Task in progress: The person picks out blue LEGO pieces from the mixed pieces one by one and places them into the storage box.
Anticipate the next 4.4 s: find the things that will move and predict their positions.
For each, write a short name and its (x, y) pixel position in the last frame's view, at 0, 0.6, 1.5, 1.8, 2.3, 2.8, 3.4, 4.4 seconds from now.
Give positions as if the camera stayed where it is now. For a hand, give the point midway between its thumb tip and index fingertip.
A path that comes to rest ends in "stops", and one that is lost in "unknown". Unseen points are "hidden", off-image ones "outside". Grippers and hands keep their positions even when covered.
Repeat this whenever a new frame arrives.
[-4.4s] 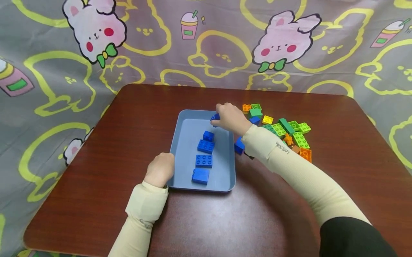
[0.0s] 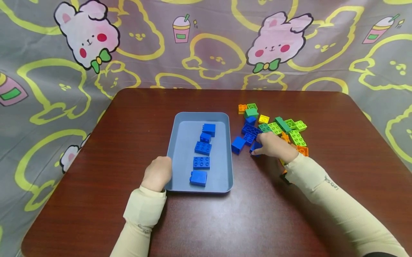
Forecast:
small blue LEGO brick: (256, 148) (255, 148) (257, 147) (257, 143) (248, 136) (240, 129) (221, 121) (211, 115)
right hand: (256, 151) (255, 152) (256, 150) (254, 146) (250, 139) (241, 130) (223, 121) (214, 114)

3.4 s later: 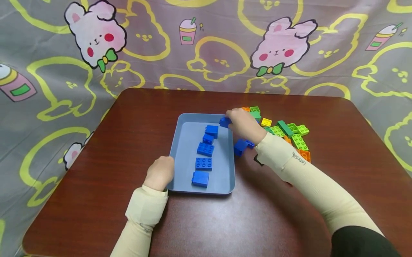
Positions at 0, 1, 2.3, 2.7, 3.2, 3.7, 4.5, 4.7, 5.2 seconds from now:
small blue LEGO brick: (225, 122) (215, 116) (208, 124) (209, 124) (213, 122) stops
right hand: (226, 122) (218, 116) (210, 120) (210, 120) (213, 119) (224, 116) (241, 138) (242, 145) (239, 148)

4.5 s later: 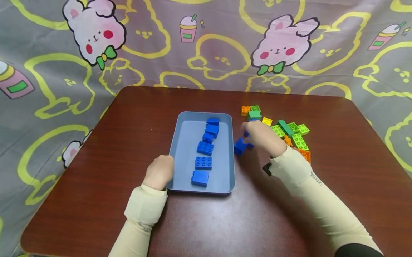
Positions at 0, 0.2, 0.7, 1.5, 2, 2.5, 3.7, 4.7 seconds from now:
blue smooth-sided LEGO brick: (240, 146) (240, 146) (240, 147) (241, 146) (240, 146) (244, 145) (233, 146) (215, 175)
right hand: (241, 137) (242, 144) (239, 147) (239, 148) (239, 148) (243, 146) (234, 150) (215, 179)

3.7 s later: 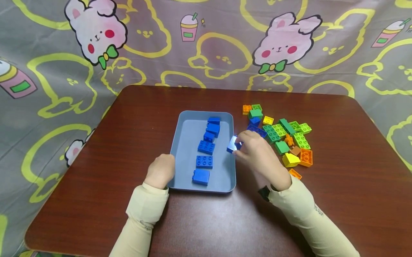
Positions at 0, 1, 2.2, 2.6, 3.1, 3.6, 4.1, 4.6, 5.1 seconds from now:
blue smooth-sided LEGO brick: (234, 145) (216, 174) stops
right hand: (235, 149) (216, 178) (218, 167) (233, 150) (244, 141) (248, 140) (249, 142) (248, 144) (247, 140)

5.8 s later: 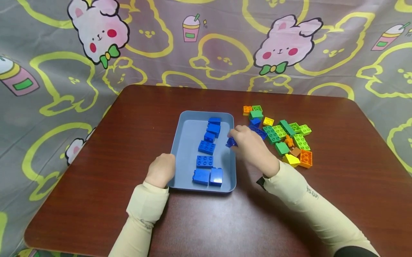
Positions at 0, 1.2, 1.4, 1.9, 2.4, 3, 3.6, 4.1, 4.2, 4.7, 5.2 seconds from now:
blue four-stud LEGO brick: (231, 143) (219, 160) stops
long blue LEGO brick: (258, 132) (258, 132) (258, 132) (258, 132) (258, 132) (256, 132) (254, 133) (254, 133) (254, 133) (255, 130) (246, 122)
right hand: (229, 144) (216, 163) (217, 163) (217, 163) (224, 153) (244, 142) (257, 136) (257, 135) (257, 135) (260, 131) (250, 123)

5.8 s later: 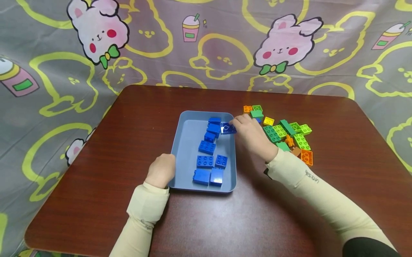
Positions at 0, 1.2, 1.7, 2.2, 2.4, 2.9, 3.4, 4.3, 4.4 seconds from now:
long blue LEGO brick: (228, 128) (221, 146) stops
right hand: (232, 130) (222, 146) (222, 149) (223, 148) (226, 145) (244, 131) (255, 126) stops

